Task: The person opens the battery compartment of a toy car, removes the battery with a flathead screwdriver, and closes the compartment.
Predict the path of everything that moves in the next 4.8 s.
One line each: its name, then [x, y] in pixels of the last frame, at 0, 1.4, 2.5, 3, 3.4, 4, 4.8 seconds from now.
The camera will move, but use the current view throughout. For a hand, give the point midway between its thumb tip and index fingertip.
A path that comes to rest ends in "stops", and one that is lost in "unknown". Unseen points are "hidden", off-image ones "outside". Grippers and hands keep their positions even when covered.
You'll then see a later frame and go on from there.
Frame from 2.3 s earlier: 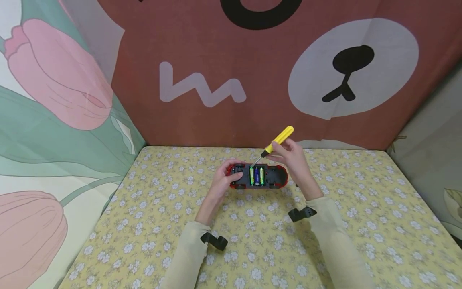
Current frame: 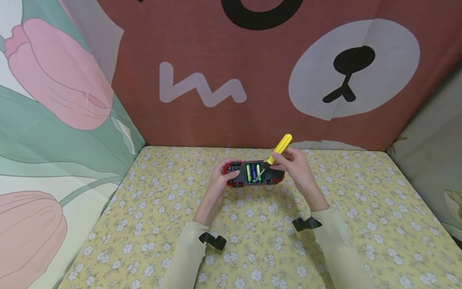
yellow-handled screwdriver: [276, 153] [272, 179] [275, 190] [275, 191] [277, 191] [285, 160] [285, 156]
right hand: [274, 153] [267, 182] [267, 194] [267, 195] [269, 194] [280, 163] [280, 158]

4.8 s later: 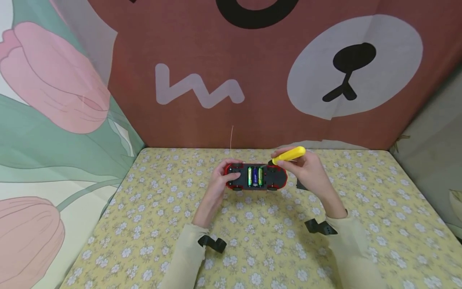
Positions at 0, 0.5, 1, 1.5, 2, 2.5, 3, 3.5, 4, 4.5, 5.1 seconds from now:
yellow-handled screwdriver: [284, 157] [287, 156] [290, 155] [292, 153] [293, 150] [292, 145] [289, 146] [283, 147] [282, 143] stops
right hand: [278, 159] [281, 156] [284, 156] [287, 152] [290, 147] [292, 141] [288, 145] [280, 149] [279, 145] stops

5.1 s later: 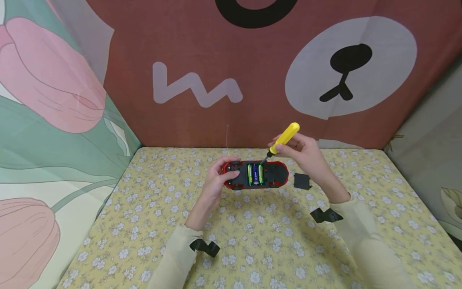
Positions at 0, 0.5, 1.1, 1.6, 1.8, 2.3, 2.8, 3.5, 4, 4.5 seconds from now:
yellow-handled screwdriver: [281, 141] [283, 140] [285, 140] [286, 140] [288, 140] [302, 135] [318, 140] [333, 153] [337, 166] [342, 173]
right hand: [276, 144] [279, 141] [281, 140] [284, 138] [285, 137] [301, 130] [317, 132] [331, 146] [338, 159] [344, 166]

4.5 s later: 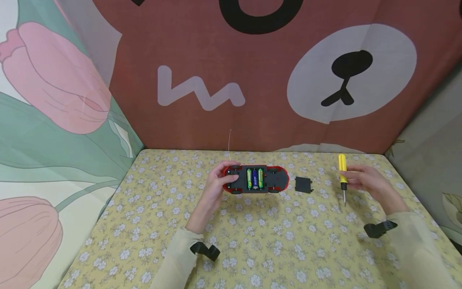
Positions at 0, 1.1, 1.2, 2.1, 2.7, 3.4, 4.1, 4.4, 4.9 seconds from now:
yellow-handled screwdriver: [343, 177] [342, 188] [342, 189] [338, 191] stops
right hand: [345, 169] [345, 181] [345, 181] [342, 161] [319, 144] [290, 144] [261, 168] [255, 172] [254, 174]

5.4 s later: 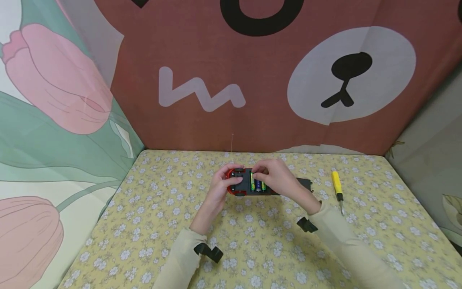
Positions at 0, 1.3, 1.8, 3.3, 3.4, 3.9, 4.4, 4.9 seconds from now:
green battery: [253, 181] [253, 182] [254, 183] [253, 182] [253, 182] [254, 179] [261, 177] [268, 171]
right hand: [255, 175] [255, 175] [256, 175] [252, 176] [251, 176] [253, 172] [260, 166] [268, 161]

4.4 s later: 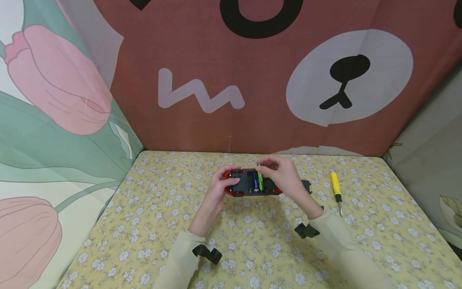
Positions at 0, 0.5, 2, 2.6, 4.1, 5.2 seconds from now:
red toy car: [255, 182] [254, 182] [248, 180] [245, 180] stops
green battery: [260, 177] [267, 172] [285, 169] [287, 171] [276, 187] [273, 190]
left hand: [242, 173] [241, 173] [233, 172] [230, 172] [223, 168] [227, 171]
right hand: [258, 167] [266, 162] [287, 158] [289, 162] [276, 179] [273, 184]

